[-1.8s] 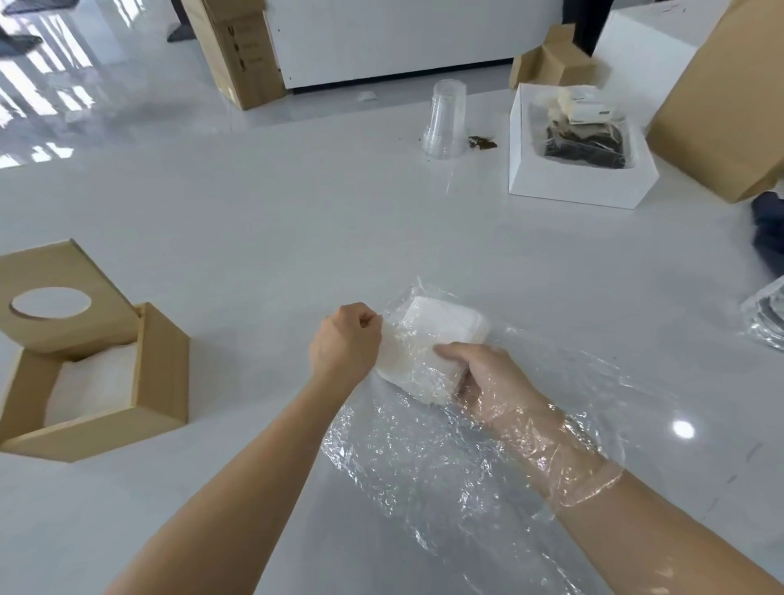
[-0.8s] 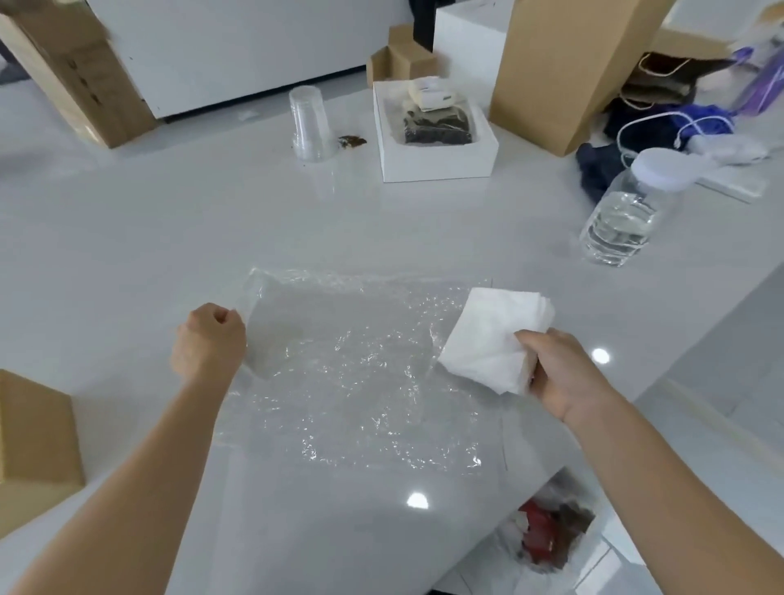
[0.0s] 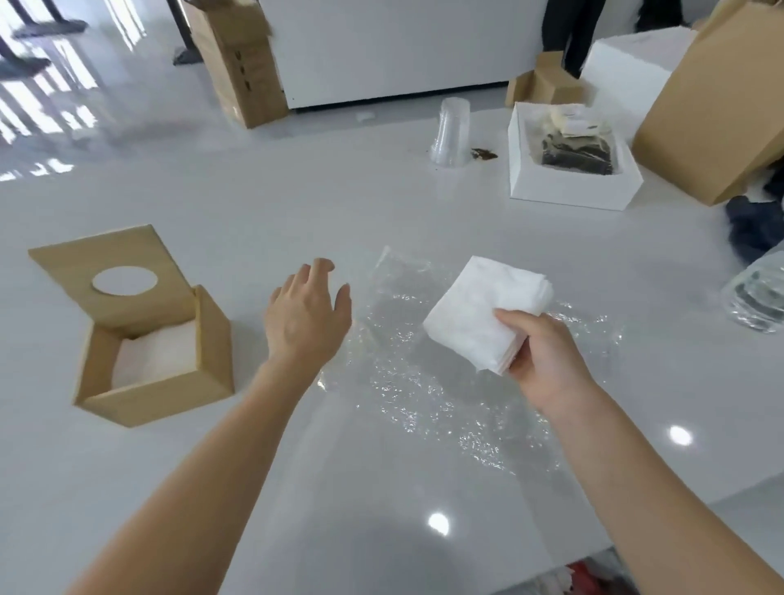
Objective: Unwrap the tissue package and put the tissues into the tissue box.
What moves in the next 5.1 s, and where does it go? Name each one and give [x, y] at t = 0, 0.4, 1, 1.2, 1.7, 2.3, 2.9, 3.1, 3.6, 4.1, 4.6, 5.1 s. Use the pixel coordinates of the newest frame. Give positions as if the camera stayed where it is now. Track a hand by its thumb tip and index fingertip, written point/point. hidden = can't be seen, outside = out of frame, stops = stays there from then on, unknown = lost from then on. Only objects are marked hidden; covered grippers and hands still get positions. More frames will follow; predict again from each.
stack of white tissues: [486, 312] [326, 318] [149, 319] [93, 329] [30, 330] [27, 337] [55, 344] [58, 345] [54, 344] [61, 347] [55, 343] [65, 341]
left hand: [341, 282]/[327, 266] [289, 301]/[285, 316] [207, 323]/[228, 318] [165, 327]/[187, 318] [93, 326]/[88, 307] [93, 344]/[91, 324] [101, 344]/[93, 319] [96, 342]/[88, 311] [109, 352]/[98, 321] [89, 360]/[124, 343] [95, 374]/[108, 366] [112, 357]/[113, 352]
right hand: [492, 313]/[492, 297] [360, 316]/[356, 301] [234, 313]/[238, 302] [235, 295]/[232, 300] [182, 319]/[205, 309] [169, 327]/[184, 327] [182, 335]/[200, 337] [191, 331]/[204, 335] [190, 331]/[198, 329] [198, 338]/[185, 339] [221, 328]/[201, 342] [207, 324]/[188, 334]

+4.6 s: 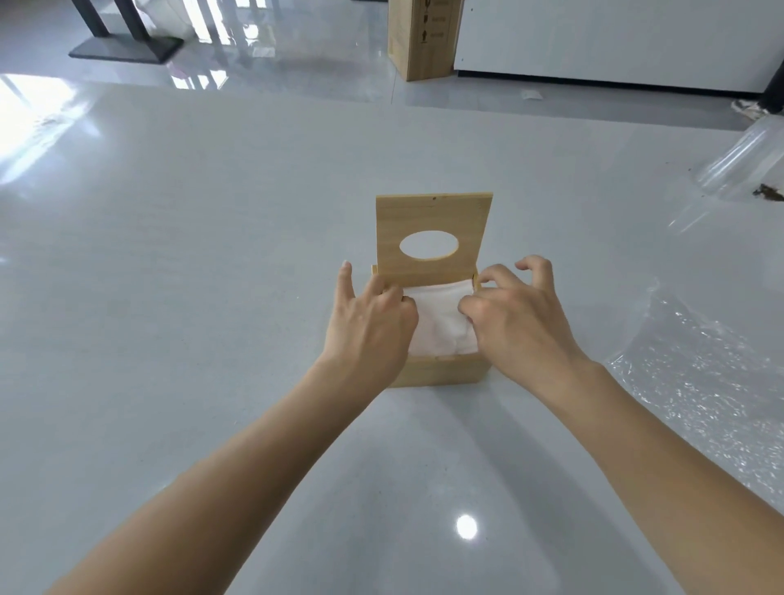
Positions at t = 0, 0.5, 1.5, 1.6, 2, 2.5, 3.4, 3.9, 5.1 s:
left hand: [375, 333]/[387, 330] [386, 320]/[382, 313] [409, 339]/[389, 312] [408, 339]/[391, 311] [410, 335]/[393, 306] [391, 277]/[400, 273] [397, 243]/[412, 277] [400, 316]/[377, 283] [409, 318]/[396, 282]
right hand: [510, 332]/[492, 341] [489, 320]/[475, 326] [421, 329]/[445, 350] [431, 324]/[467, 346] [450, 299]/[465, 312] [490, 257]/[483, 257] [489, 268]/[489, 264] [479, 317]/[497, 296] [467, 320]/[493, 279]

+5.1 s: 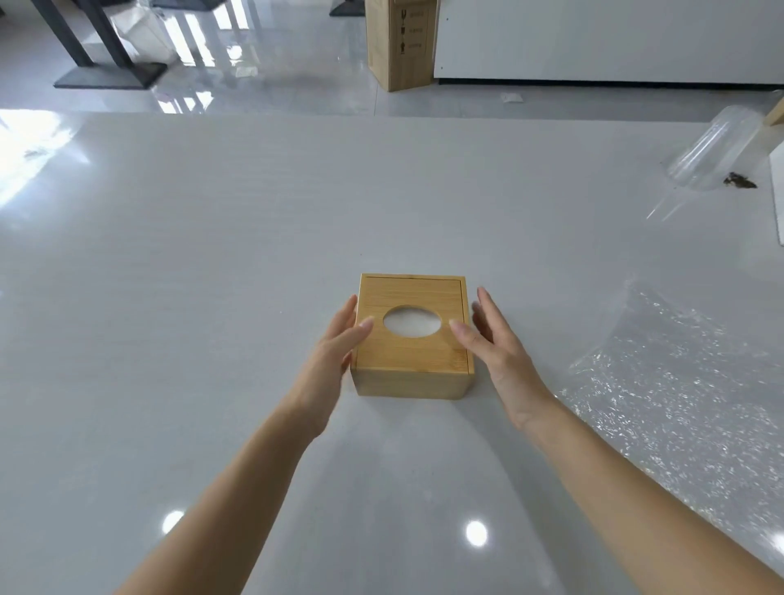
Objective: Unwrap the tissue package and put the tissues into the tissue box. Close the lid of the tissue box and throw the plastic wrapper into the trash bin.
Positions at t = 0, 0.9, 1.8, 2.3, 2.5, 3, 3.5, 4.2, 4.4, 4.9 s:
clear plastic wrapper: [686, 399] [686, 399] outside outside outside outside outside outside outside hidden
left hand: [385, 325]/[374, 290] [726, 391]/[676, 303] [661, 392]/[648, 384] outside outside outside outside outside outside outside
right hand: [442, 323]/[470, 281] [770, 418]/outside outside/[765, 406] outside outside outside outside outside outside outside

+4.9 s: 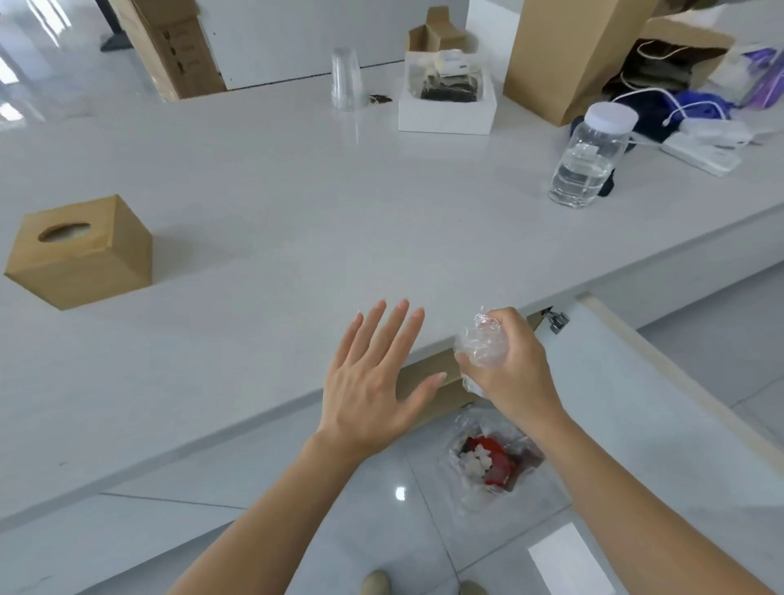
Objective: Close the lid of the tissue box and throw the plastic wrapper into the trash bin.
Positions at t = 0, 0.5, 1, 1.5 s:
clear plastic wrapper: [483, 343] [576, 390] [514, 422] [480, 460]
left hand: [440, 364]/[418, 309] [504, 401]/[481, 366] [454, 380]/[443, 350] [411, 387]/[436, 361]
right hand: [455, 350]/[474, 320] [547, 395]/[567, 373] [498, 423]/[514, 409] [481, 460]/[487, 435]

